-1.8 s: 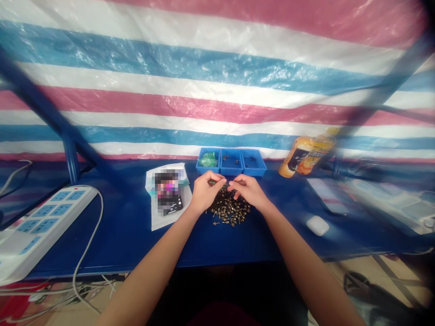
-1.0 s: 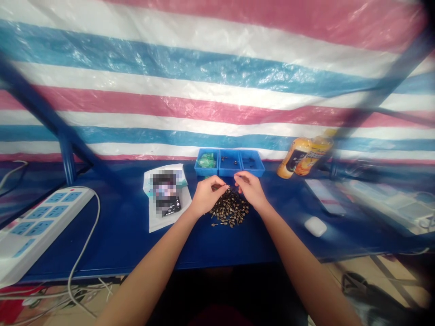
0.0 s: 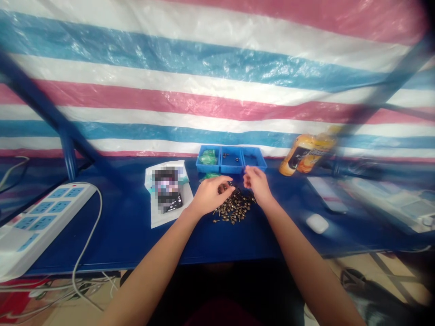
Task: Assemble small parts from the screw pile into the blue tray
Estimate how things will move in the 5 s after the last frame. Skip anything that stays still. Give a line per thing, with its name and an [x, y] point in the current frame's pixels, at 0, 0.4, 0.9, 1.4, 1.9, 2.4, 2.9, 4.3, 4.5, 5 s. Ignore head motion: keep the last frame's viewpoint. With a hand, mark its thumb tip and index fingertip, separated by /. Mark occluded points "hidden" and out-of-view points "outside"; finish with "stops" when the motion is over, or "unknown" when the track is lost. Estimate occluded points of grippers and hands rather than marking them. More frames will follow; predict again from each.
right hand: [246, 167]/[247, 174] [235, 181]/[236, 181] [233, 188]/[231, 187] [232, 188]/[231, 188] [235, 187]/[231, 190] [235, 186]/[230, 185] [235, 178]/[231, 180] [231, 181]/[229, 179] [228, 184]/[230, 182] [230, 182]/[230, 186]

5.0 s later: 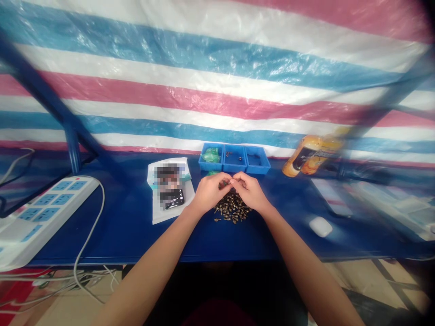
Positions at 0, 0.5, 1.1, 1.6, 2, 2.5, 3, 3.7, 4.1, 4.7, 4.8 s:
small black and brass screw part: [232, 180] [235, 181] [250, 172] [249, 171] [248, 171] [248, 171] [246, 170] [242, 182] [242, 174] [247, 171] hidden
right hand: [232, 180]/[233, 184] [236, 176]/[241, 190] [252, 165]/[256, 177] [250, 166]/[253, 177] [249, 167]/[252, 178] [250, 166]/[253, 177] [246, 167]/[244, 172] [244, 182]/[241, 183] [244, 175]/[240, 174] [247, 168]/[255, 179] [251, 166]/[259, 178]

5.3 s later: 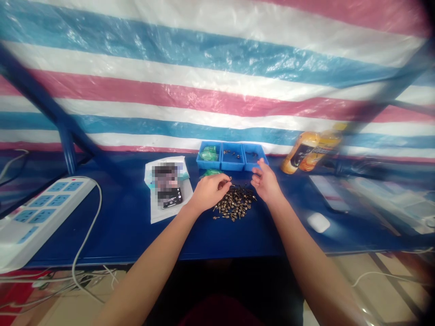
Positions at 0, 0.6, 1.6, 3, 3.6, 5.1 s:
small black and brass screw part: hidden hidden [229, 178] [244, 170] [229, 184] [243, 167]
left hand: [229, 184]/[230, 185] [229, 185]/[230, 184] [227, 182]/[228, 178] [227, 182]/[229, 183] [219, 188]/[224, 186] [226, 184]/[228, 183]
right hand: [258, 159]/[257, 166] [234, 186]/[234, 186] [233, 179]/[230, 177] [246, 170]/[244, 170] [233, 186]/[230, 187] [248, 163]/[247, 169]

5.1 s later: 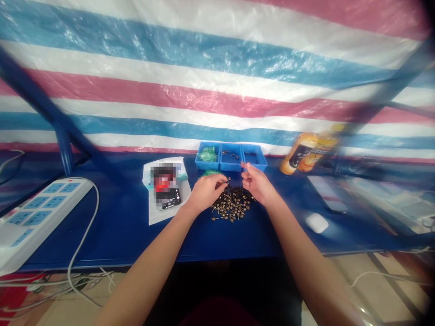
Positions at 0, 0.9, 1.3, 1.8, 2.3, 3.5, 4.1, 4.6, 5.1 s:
small black and brass screw part: hidden [228, 178] [233, 176] [245, 169] hidden hidden hidden hidden hidden
small black and brass screw part: hidden hidden hidden hidden hidden [228, 176] [230, 178] [240, 167] hidden
left hand: [225, 185]/[228, 184] [226, 177]/[226, 176] [227, 179]/[227, 179] [227, 182]/[229, 182] [220, 180]/[224, 180] [225, 181]/[229, 176] [229, 182]/[231, 179] [227, 180]/[228, 181] [215, 175]/[217, 176]
right hand: [247, 164]/[247, 170] [229, 181]/[231, 181] [235, 173]/[234, 176] [250, 165]/[253, 173] [242, 176]/[238, 175] [229, 180]/[229, 178] [231, 177]/[231, 180] [244, 165]/[243, 172] [235, 185]/[232, 186]

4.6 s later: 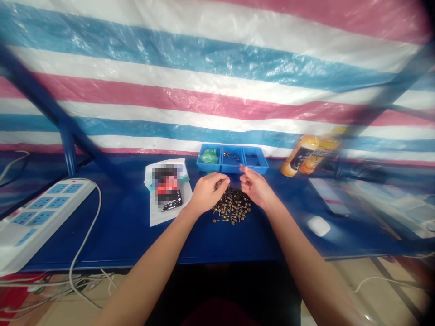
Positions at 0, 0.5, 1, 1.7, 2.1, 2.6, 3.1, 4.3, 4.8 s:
left hand: [228, 181]/[230, 183] [216, 176]/[219, 178] [218, 181]/[221, 181] [205, 170]/[203, 172] [207, 171]/[205, 172] [230, 185]/[231, 181] [231, 184]/[231, 179] [224, 180]/[225, 183] [224, 181]/[226, 183]
right hand: [245, 167]/[244, 174] [236, 187]/[233, 187] [234, 189]/[233, 191] [235, 180]/[232, 180] [233, 180]/[232, 178] [232, 181]/[234, 173] [233, 178]/[233, 188] [246, 190]/[240, 188] [247, 186]/[245, 188]

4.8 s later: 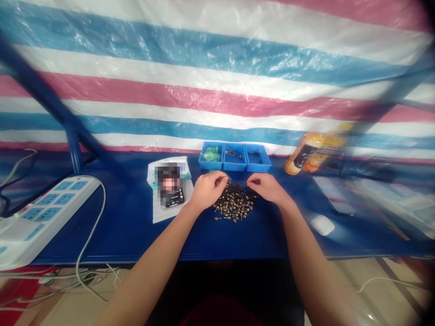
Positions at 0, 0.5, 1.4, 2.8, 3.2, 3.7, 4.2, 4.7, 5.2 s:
small black and brass screw part: [247, 182] [245, 177] [244, 172] hidden hidden hidden hidden hidden hidden
small black and brass screw part: hidden hidden hidden hidden [238, 185] [241, 175] [241, 172] [240, 177] [244, 175]
right hand: [250, 184]/[247, 186] [246, 176]/[247, 176] [246, 169]/[246, 176] [236, 186]/[234, 185] [240, 184]/[238, 186] [243, 175]/[241, 177] [246, 172]/[243, 170] [240, 173]/[244, 185] [243, 171]/[249, 181]

